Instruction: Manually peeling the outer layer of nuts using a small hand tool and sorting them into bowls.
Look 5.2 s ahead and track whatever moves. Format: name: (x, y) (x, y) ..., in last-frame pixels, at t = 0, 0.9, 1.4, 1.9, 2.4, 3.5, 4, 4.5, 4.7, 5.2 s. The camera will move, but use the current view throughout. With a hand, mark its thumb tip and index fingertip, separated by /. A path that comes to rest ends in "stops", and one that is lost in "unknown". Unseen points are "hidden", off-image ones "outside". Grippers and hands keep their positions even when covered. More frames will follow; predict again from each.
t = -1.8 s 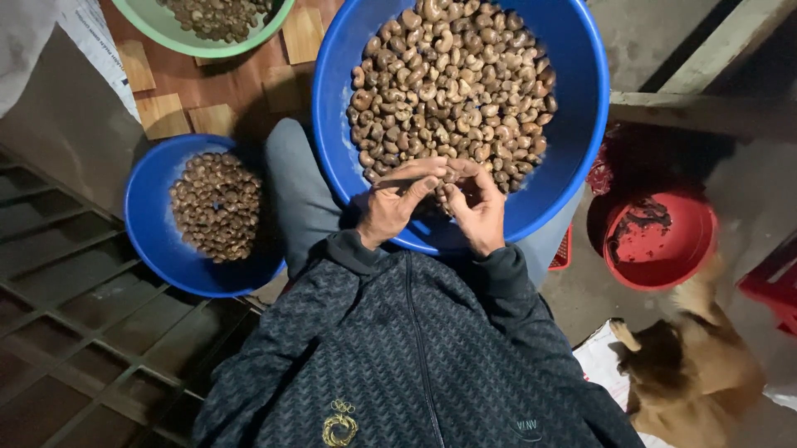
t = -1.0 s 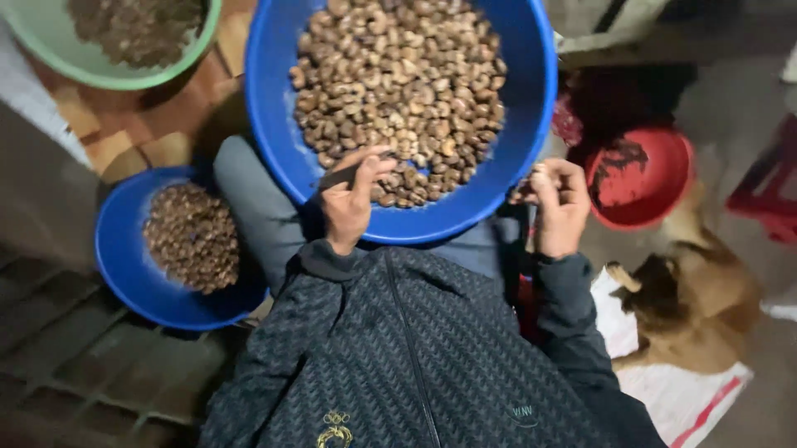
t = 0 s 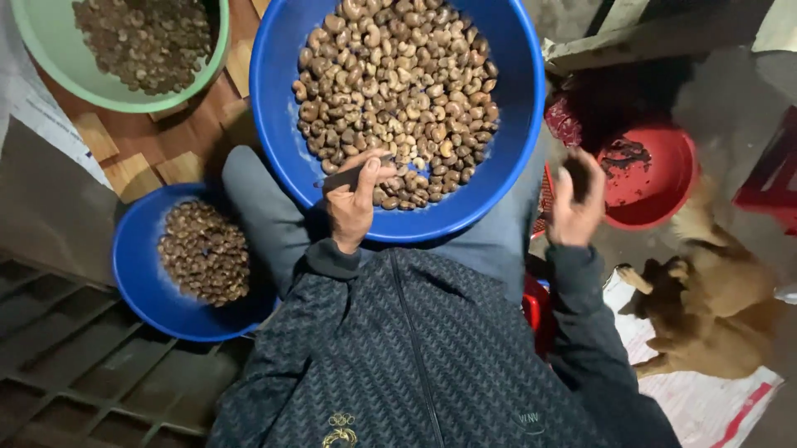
small dark knife: (352, 174) (347, 175) (363, 186) (360, 185) (356, 188) (362, 188) (364, 189) (358, 185) stops
handful of cashew nuts: hidden (446, 115) (414, 183) (409, 179) (407, 179) (409, 181) (408, 181) stops
left hand: (373, 161)/(382, 151) (367, 163)/(377, 153) (394, 178)/(400, 168) (388, 180)/(396, 171) (391, 179)/(397, 171) (396, 180)/(402, 172) (398, 179)/(403, 173) (387, 171)/(395, 167) stops
right hand: (557, 173)/(577, 154) (435, 117)/(447, 105) (422, 167)/(408, 153) (412, 178)/(405, 154) (408, 193)/(404, 158) (402, 189)/(406, 156) (404, 190)/(408, 156) (407, 187)/(404, 153) (406, 186)/(401, 158) (409, 185)/(400, 159)

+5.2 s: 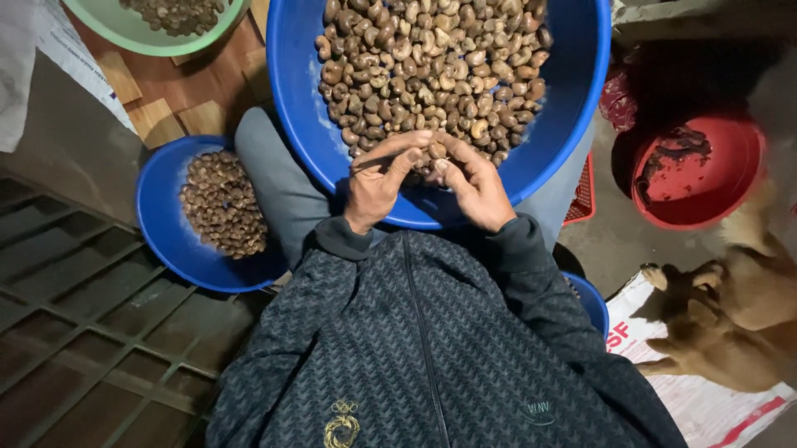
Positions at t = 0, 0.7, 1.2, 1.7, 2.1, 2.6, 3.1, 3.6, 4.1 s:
handful of cashew nuts: (435, 157) (438, 156) (438, 152) (443, 155) (448, 149) (447, 147) (449, 148) (444, 148) (440, 153)
left hand: (420, 150)/(430, 142) (434, 156)/(436, 147) (426, 149)/(435, 135) (440, 154)/(443, 140) (439, 149)/(445, 136) (429, 154)/(439, 143) (420, 154)/(433, 141) stops
right hand: (442, 163)/(434, 133) (442, 158)/(434, 129) (446, 156)/(435, 136) (445, 153)/(435, 136) (447, 153)/(447, 118) (446, 155)/(446, 123) (458, 154)/(451, 128) (443, 160)/(447, 125) (434, 164)/(443, 134)

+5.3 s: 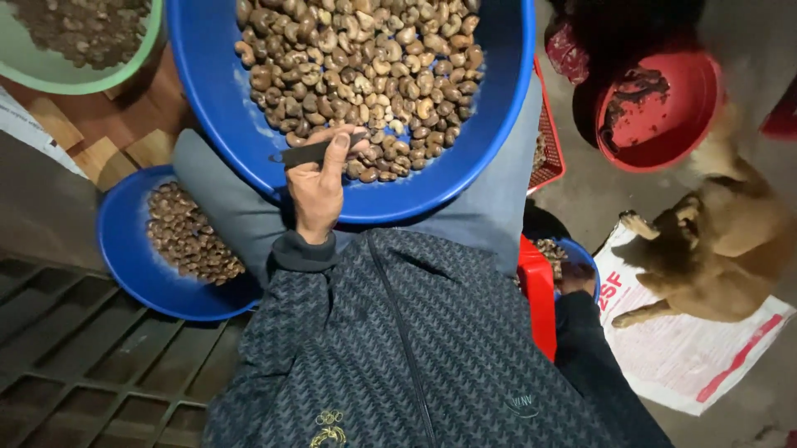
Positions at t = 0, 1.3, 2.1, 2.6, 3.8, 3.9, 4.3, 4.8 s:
small dark knife: (319, 151) (308, 150) (315, 165) stops
handful of cashew nuts: hidden (415, 81) (384, 141) (381, 144) (373, 150) stops
left hand: (344, 136)/(353, 125) (332, 139)/(342, 131) (347, 152)/(356, 140) (335, 149)/(347, 137) (344, 149)/(354, 141) stops
right hand: (572, 235)/(579, 239) (410, 91)/(414, 63) (391, 142)/(391, 120) (388, 144)/(384, 125) (375, 159)/(381, 142) (374, 159)/(382, 145) stops

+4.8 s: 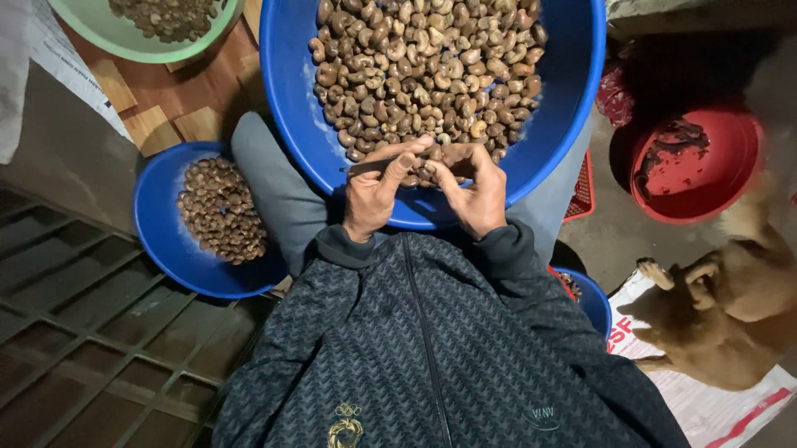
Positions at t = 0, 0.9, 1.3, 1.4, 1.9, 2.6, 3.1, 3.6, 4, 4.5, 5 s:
right hand: (433, 165)/(448, 157) (436, 160)/(449, 148) (449, 154)/(449, 142) (449, 155)/(447, 141) (443, 165)/(443, 142) (443, 161)/(445, 139) (445, 161)/(451, 133) (456, 152)/(457, 129) (452, 153)/(458, 124) (455, 151)/(459, 123) (447, 155)/(455, 125)

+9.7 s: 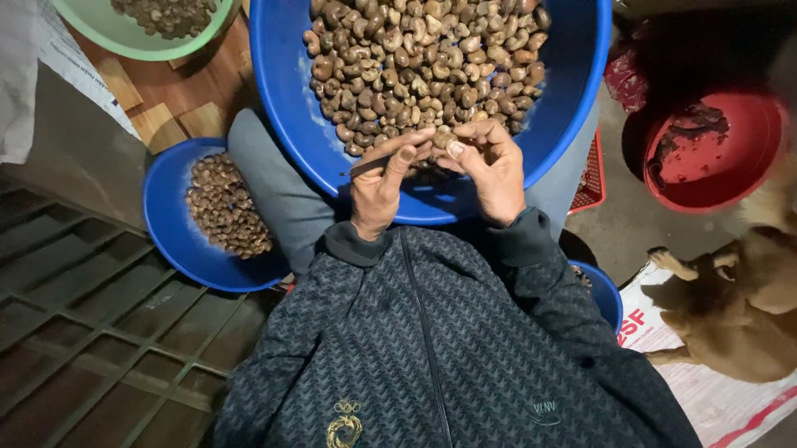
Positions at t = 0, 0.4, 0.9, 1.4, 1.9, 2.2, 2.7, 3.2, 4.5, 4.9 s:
small dark knife: (380, 163) (378, 159) (382, 161) (390, 157) (393, 154) (386, 157) (371, 152) (370, 150) (373, 165) (376, 166)
handful of cashew nuts: (443, 144) (444, 146) (446, 151) (620, 177) hidden hidden hidden hidden hidden hidden
handful of cashew nuts: hidden hidden hidden hidden hidden hidden hidden (465, 98) (433, 153) (432, 150)
left hand: (407, 147)/(423, 135) (408, 149)/(421, 136) (410, 146)/(424, 137) (417, 148)/(428, 140) (417, 146)/(427, 138) (408, 147)/(421, 137) (389, 143)/(403, 131) (388, 143)/(404, 131) (401, 153)/(417, 143) (407, 154)/(420, 146)
right hand: (456, 144)/(461, 129) (458, 144)/(459, 123) (459, 150)/(461, 127) (639, 178)/(637, 162) (591, 301)/(589, 301) (605, 276)/(612, 272) (496, 123)/(491, 101) (466, 100)/(469, 86) (439, 160)/(440, 136) (438, 158)/(439, 134)

